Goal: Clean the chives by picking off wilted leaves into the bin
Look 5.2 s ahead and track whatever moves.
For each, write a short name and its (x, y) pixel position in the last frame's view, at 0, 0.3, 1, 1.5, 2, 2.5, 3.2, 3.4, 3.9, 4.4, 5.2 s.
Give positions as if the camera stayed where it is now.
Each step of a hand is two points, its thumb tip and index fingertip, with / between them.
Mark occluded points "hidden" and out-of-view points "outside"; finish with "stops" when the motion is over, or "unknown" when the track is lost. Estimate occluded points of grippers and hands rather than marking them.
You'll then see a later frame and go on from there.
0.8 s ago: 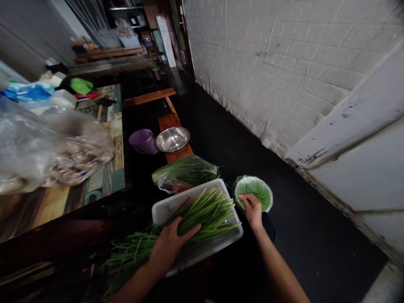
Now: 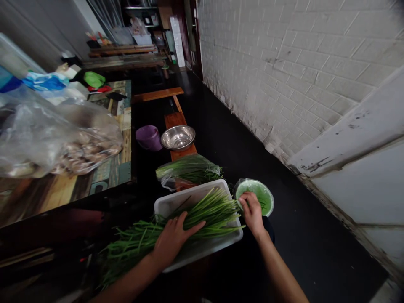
loose bunch of chives: (180, 226) (177, 228) (182, 225) (177, 227) (181, 225) (175, 230) (168, 196) (168, 196) (168, 196) (168, 196) hidden
thick bunch of chives: hidden hidden hidden hidden hidden hidden (200, 173) (197, 174) (205, 165) (184, 130) (170, 172)
clear plastic bag of chives: (188, 173) (188, 173) (188, 173) (188, 173) (188, 173) (188, 173) (184, 166) (182, 163) (183, 163) (160, 177) (160, 177)
left hand: (175, 229)/(203, 222) (169, 230)/(199, 223) (174, 229)/(202, 225) (165, 235)/(195, 227) (179, 247)/(196, 216) (192, 233)/(195, 216) (165, 172)/(172, 161) (166, 172)/(172, 161) (163, 176)/(170, 166) (173, 147)/(156, 118) (173, 218)/(178, 196)
right hand: (242, 197)/(240, 200) (276, 195)/(273, 196) (222, 201)/(222, 207) (274, 195)/(269, 196) (264, 200)/(264, 200) (255, 206)/(254, 207) (189, 175)/(187, 174) (186, 175)/(185, 171) (198, 167)/(191, 163) (192, 130)/(184, 110) (190, 133)/(201, 114)

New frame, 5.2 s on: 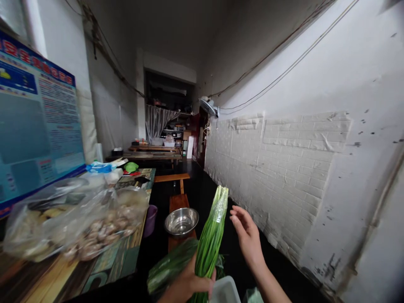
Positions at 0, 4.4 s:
thick bunch of chives: (210, 244) outside
left hand: (212, 290)/(214, 268) outside
right hand: (233, 217)/(233, 208) (224, 298)/outside

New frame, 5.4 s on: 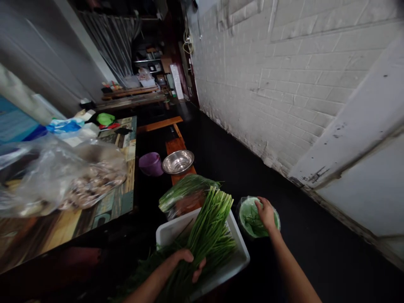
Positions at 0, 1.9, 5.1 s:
thick bunch of chives: (203, 234) (196, 239) hidden
left hand: (193, 257)/(202, 266) (185, 284)/(191, 294) unknown
right hand: (256, 201)/(257, 198) (222, 233)/(221, 221) (264, 201)/(263, 204)

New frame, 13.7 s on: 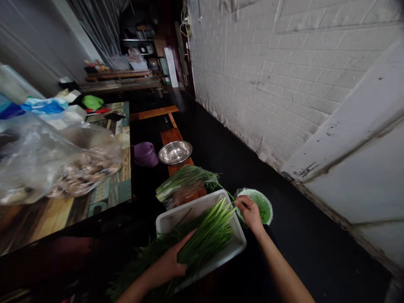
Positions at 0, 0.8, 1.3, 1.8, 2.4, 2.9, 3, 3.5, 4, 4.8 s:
thick bunch of chives: (202, 241) (206, 237) (206, 235) (205, 232) (202, 233) (204, 236) (203, 238) (201, 233) (200, 230) (200, 225)
left hand: (180, 274)/(195, 231) (190, 262)/(198, 227) (188, 262)/(196, 226) (193, 260)/(191, 226) (191, 257)/(190, 228) (186, 266)/(193, 240) (186, 268)/(193, 242) (183, 255)/(191, 250) (186, 237)/(185, 260) (191, 246)/(188, 242)
right hand: (236, 201)/(235, 204) (262, 200)/(262, 201) (245, 200)/(242, 207) (248, 194)/(246, 192) (228, 203)/(226, 206) (231, 207)/(230, 202) (226, 211)/(227, 208) (256, 190)/(254, 192) (223, 212)/(224, 217) (237, 214)/(239, 218)

